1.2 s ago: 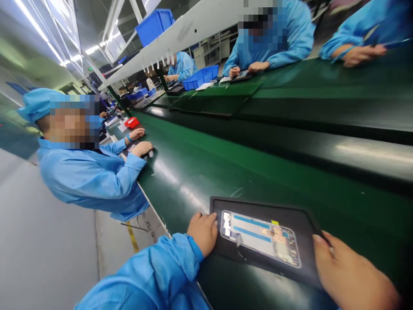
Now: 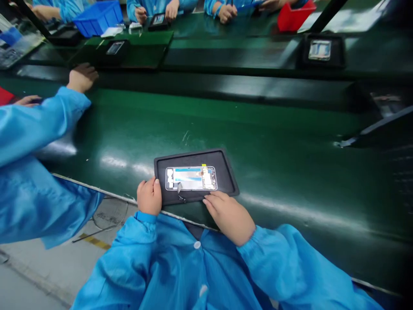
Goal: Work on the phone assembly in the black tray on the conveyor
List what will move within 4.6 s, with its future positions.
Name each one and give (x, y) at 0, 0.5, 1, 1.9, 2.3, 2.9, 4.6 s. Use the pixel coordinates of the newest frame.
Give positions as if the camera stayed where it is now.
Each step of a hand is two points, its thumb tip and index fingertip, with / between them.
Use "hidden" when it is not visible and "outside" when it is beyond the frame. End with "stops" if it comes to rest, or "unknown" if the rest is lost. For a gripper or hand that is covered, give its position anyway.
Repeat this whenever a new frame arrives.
cream pointed pry tool: hidden hidden (217, 193) (227, 185) (224, 185) (221, 185) (215, 187)
left hand: (156, 181)/(156, 177) (185, 191)/(186, 183) (202, 195)/(205, 192) (203, 190)/(203, 190) (204, 191)/(205, 191) (205, 190)/(205, 191) (204, 194)/(202, 195)
right hand: (206, 201)/(203, 197) (205, 199)/(202, 198) (208, 191)/(205, 197) (235, 180)/(236, 173) (231, 185)/(233, 177) (231, 185)/(232, 178) (218, 178)/(215, 181)

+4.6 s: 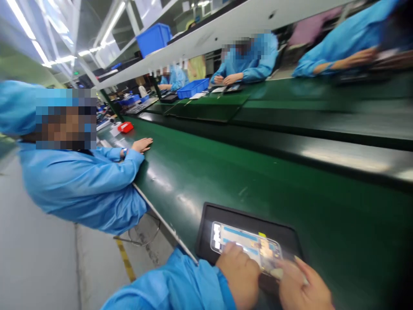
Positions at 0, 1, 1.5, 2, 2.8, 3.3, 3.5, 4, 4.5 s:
black tray with phone assembly: (248, 245) (244, 230) (242, 231) (243, 229) (242, 230) (241, 233) (240, 233) (238, 228) (241, 233)
cream pointed pry tool: (278, 274) (285, 267) (285, 259) (279, 242) (275, 239) stops
left hand: (256, 273)/(254, 272) (257, 243)/(260, 241) (254, 245)/(255, 243) (254, 242)/(257, 241) (251, 244)/(255, 242) (249, 243)/(253, 238) (248, 244)/(254, 239) (247, 235)/(250, 232) (248, 235)/(250, 223)
right hand: (285, 264)/(279, 264) (299, 258)/(297, 248) (306, 244)/(297, 238) (291, 238)/(295, 231) (286, 236)/(287, 227) (267, 232)/(258, 225) (264, 230)/(256, 224) (295, 231)/(291, 225) (294, 230)/(290, 224)

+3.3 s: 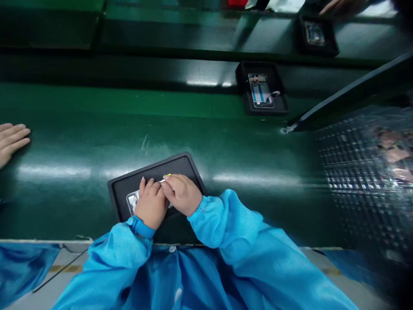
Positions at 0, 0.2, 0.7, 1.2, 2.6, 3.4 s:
black tray with phone assembly: (156, 189) (156, 190) (153, 187) (157, 188) (155, 188) (168, 189)
left hand: (164, 193)/(166, 185) (164, 194)/(167, 185) (161, 187)/(163, 182) (162, 186)/(160, 175) (163, 186)/(162, 178) (170, 185)/(168, 176)
right hand: (165, 185)/(160, 180) (163, 184)/(159, 180) (184, 164)/(182, 159) (183, 164)/(181, 158) (181, 165)/(179, 160) (182, 164)/(183, 160)

